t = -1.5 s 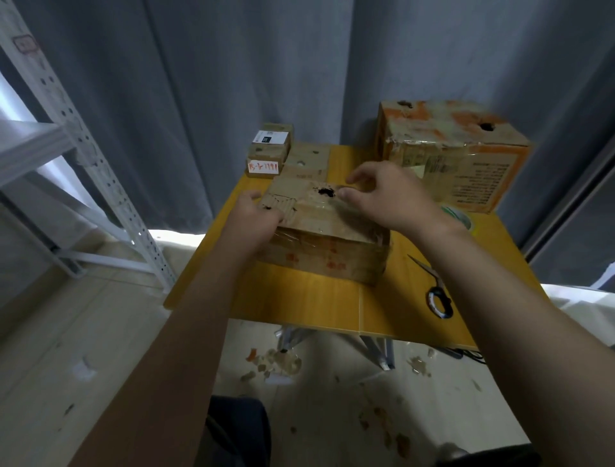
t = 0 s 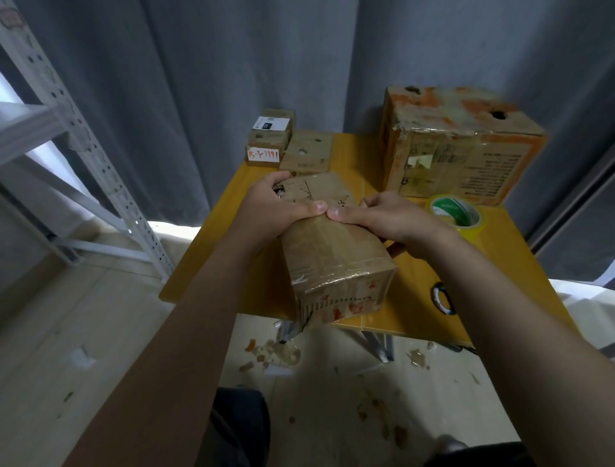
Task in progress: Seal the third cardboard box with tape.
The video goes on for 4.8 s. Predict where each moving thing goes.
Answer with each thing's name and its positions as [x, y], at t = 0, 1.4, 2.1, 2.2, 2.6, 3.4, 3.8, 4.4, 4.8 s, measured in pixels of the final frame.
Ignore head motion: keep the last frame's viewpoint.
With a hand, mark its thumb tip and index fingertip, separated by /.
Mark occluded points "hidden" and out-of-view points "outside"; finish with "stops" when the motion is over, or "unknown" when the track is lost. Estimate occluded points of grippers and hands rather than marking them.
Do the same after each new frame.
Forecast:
medium cardboard box with a white and yellow label: [333, 250] [320, 242] [331, 236] stops
roll of yellowish clear tape: [455, 218] hidden [459, 140] [443, 129] [398, 177] [375, 292] [322, 366] [322, 353] [318, 349]
left hand: [325, 199]/[288, 168] [345, 257]/[310, 192] [412, 212]/[389, 136] [453, 183]/[428, 143] [409, 220]/[396, 217] [389, 252]/[380, 268] [342, 310]/[349, 319] [334, 297]/[339, 312] [339, 289]/[337, 298]
right hand: [326, 209]/[347, 223] [404, 220]/[411, 236] [461, 152]/[460, 157] [450, 139]/[447, 141] [422, 119]/[408, 122] [410, 124]/[415, 134] [359, 104]/[360, 115] [321, 171]/[328, 177] [292, 194]/[306, 177]

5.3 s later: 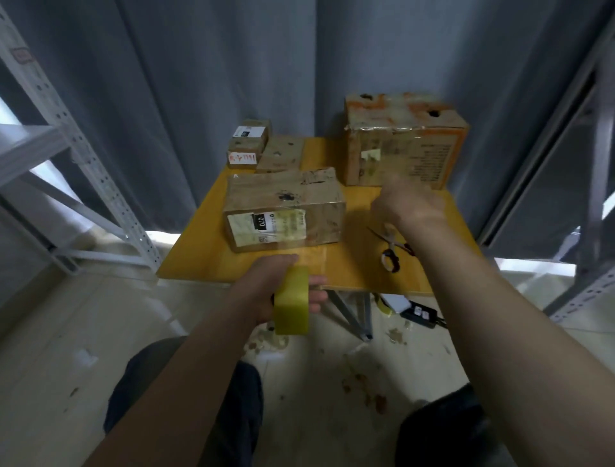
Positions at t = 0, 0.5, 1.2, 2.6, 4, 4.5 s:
medium cardboard box with a white and yellow label: [284, 209] [284, 209] [284, 209] [284, 209] [272, 210] [265, 208]
roll of yellowish clear tape: [291, 300] [299, 296] [292, 296] [293, 299] [248, 166] [250, 166]
black-handled scissors: [392, 246] [396, 247] [355, 246] [371, 263] [360, 238] [360, 238]
left hand: [296, 257]/[299, 268] [306, 249]/[302, 256] [297, 254]/[305, 261] [315, 253]/[320, 265] [228, 144]/[238, 146] [228, 140]/[244, 143]
right hand: [384, 202]/[388, 204] [392, 256]/[411, 252] [359, 259]/[372, 262] [388, 262]/[391, 262] [248, 206]/[277, 169] [266, 228]/[274, 159]

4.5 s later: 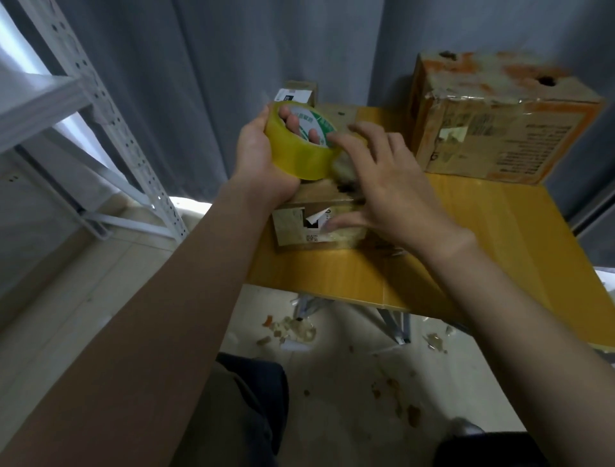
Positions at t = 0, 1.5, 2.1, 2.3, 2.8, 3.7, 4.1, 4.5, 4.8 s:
medium cardboard box with a white and yellow label: [327, 204] [345, 200] stops
roll of yellowish clear tape: [302, 141] [300, 143] [300, 134] [288, 86] [308, 210] [327, 338] [332, 299] stops
left hand: [276, 105]/[297, 109] [276, 108]/[296, 108] [270, 95]/[287, 100] [249, 30]/[265, 47] [319, 156]/[339, 154] [347, 267]/[360, 295] [343, 243]/[349, 269] [348, 249]/[357, 266] [356, 248]/[361, 261]
right hand: [319, 226]/[337, 134] [334, 184]/[328, 206] [333, 193]/[345, 228] [364, 215]/[353, 150] [373, 103]/[356, 118] [369, 68]/[376, 79] [355, 114]/[357, 120] [342, 146]/[353, 124] [325, 150]/[343, 159]

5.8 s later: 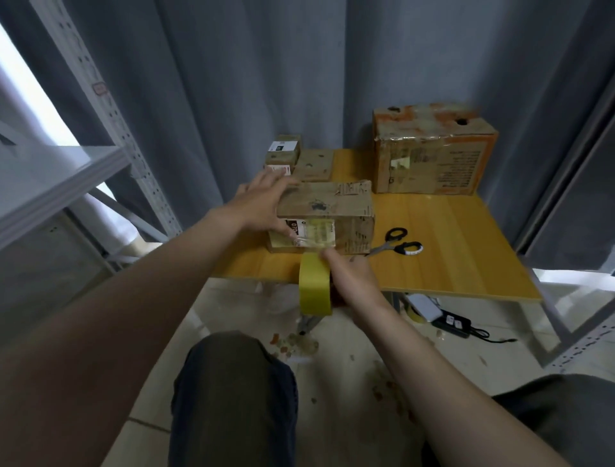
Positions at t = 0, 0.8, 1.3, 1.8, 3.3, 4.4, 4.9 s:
medium cardboard box with a white and yellow label: [320, 218] [305, 215] [309, 217] [321, 208] [321, 223] [306, 203] [311, 205]
roll of yellowish clear tape: [315, 283] [326, 197] [326, 195] [336, 255] [338, 256] [324, 173] [314, 159]
left hand: [297, 237]/[297, 182] [300, 184]/[290, 180] [310, 216]/[306, 196] [314, 220]/[302, 177] [313, 241]/[306, 184] [301, 180]/[287, 174] [305, 205]/[299, 178]
right hand: [321, 248]/[325, 262] [324, 173]/[314, 183] [324, 157]/[314, 185] [331, 227]/[324, 240] [333, 222]/[324, 243] [317, 146]/[311, 165] [313, 127]/[304, 152]

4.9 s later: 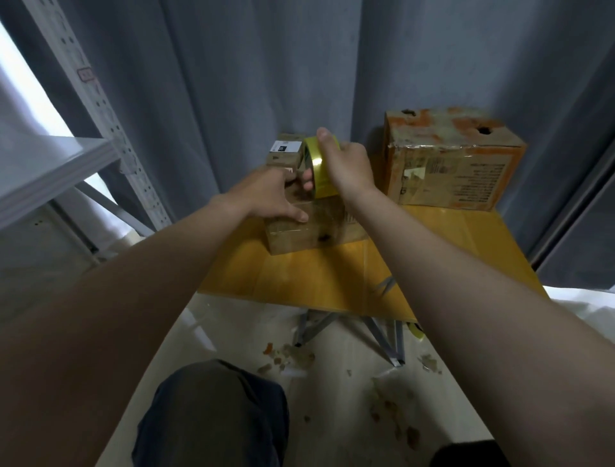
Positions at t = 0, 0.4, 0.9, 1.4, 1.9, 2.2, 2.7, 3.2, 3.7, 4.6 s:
medium cardboard box with a white and yellow label: [315, 217] [315, 218] [314, 206] [307, 220] [319, 227] [319, 226] [317, 217] [323, 218] [323, 224] [328, 246]
roll of yellowish clear tape: [321, 168] [326, 172] [329, 235] [336, 199] [331, 173] [327, 174] [340, 236] [336, 257] [326, 275] [314, 327]
left hand: [308, 218]/[302, 186] [310, 217]/[308, 197] [310, 212]/[294, 180] [310, 199]/[304, 200] [312, 217]/[318, 191] [317, 240]/[311, 194] [313, 227]/[304, 191] [316, 236]/[305, 190] [309, 239]/[304, 188] [309, 234]/[306, 183]
right hand: [322, 132]/[311, 159] [323, 136]/[313, 166] [327, 206]/[317, 226] [334, 173]/[320, 186] [330, 142]/[319, 162] [319, 150]/[310, 171] [329, 201]/[324, 222] [327, 224]/[321, 246] [315, 241]/[310, 260] [312, 290]/[303, 305]

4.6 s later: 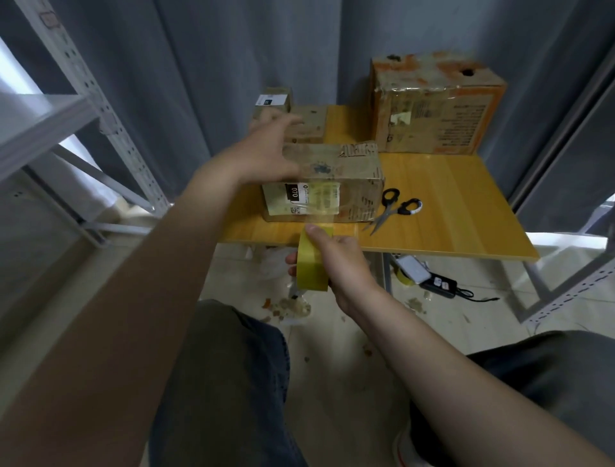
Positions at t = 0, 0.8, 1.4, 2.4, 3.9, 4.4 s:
roll of yellowish clear tape: [312, 258] [316, 263] [321, 258] [307, 268] [288, 246] [306, 147]
black-handled scissors: [392, 209] [387, 211] [408, 237] [353, 225] [352, 250] [335, 253]
left hand: [302, 175]/[297, 126] [328, 230]/[324, 221] [326, 222]/[329, 227] [315, 230]/[321, 237] [299, 201]/[302, 214] [284, 123]/[295, 125]
right hand: [309, 224]/[301, 240] [399, 208]/[390, 199] [421, 249]/[437, 241] [346, 237]/[375, 237] [349, 265]/[369, 256] [332, 270]/[345, 283]

